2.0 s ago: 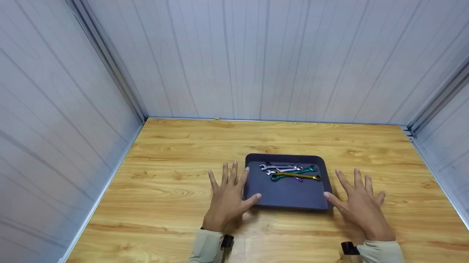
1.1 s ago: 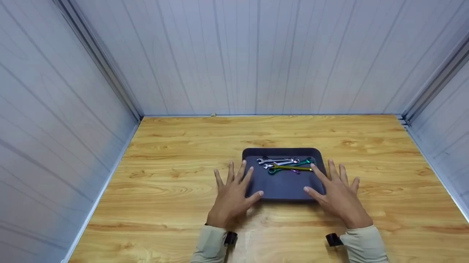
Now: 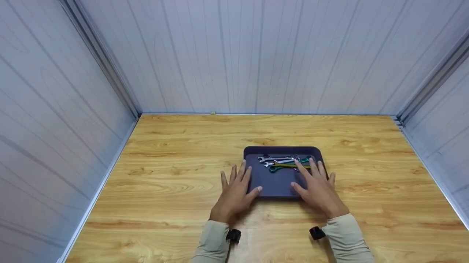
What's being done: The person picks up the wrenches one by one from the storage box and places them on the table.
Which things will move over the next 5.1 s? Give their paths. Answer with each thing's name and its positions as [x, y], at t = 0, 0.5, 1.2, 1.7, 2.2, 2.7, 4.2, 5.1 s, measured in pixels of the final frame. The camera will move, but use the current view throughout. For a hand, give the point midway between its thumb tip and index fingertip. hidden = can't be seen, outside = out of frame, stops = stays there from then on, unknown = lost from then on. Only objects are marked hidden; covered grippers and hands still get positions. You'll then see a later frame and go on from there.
right hand: [292, 171] [294, 165] [295, 166] [297, 167] [302, 158] [300, 159] [297, 163] [297, 167]

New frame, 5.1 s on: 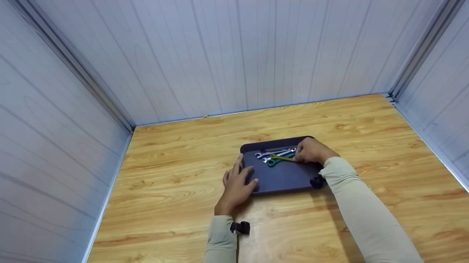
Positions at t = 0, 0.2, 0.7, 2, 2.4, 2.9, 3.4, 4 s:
gold wrench: [292, 160] [291, 160] [291, 160] [293, 164] [293, 164] [293, 161] [297, 153] [306, 144]
right hand: [295, 158] [292, 160] [293, 161] [291, 163] [291, 163] [292, 160] [296, 150] [305, 141]

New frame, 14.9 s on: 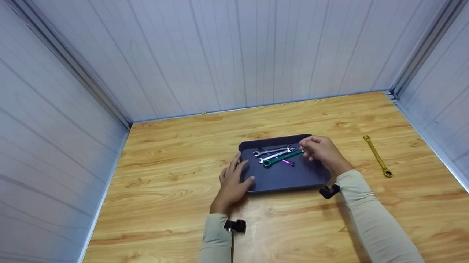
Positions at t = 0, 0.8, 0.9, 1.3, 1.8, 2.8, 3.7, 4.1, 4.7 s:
green wrench: [285, 156] [285, 156] [284, 156] [284, 157] [282, 159] [280, 166] [278, 170] stops
right hand: [299, 141] [296, 145] [296, 145] [296, 148] [292, 152] [285, 161] [280, 166] [279, 168] [278, 170]

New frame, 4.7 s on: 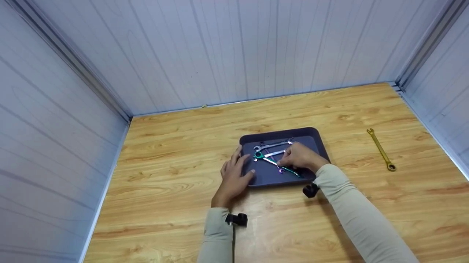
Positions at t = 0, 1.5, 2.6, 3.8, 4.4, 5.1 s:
green wrench: [278, 165] [281, 167] [284, 167] [286, 163] [287, 160] [286, 158]

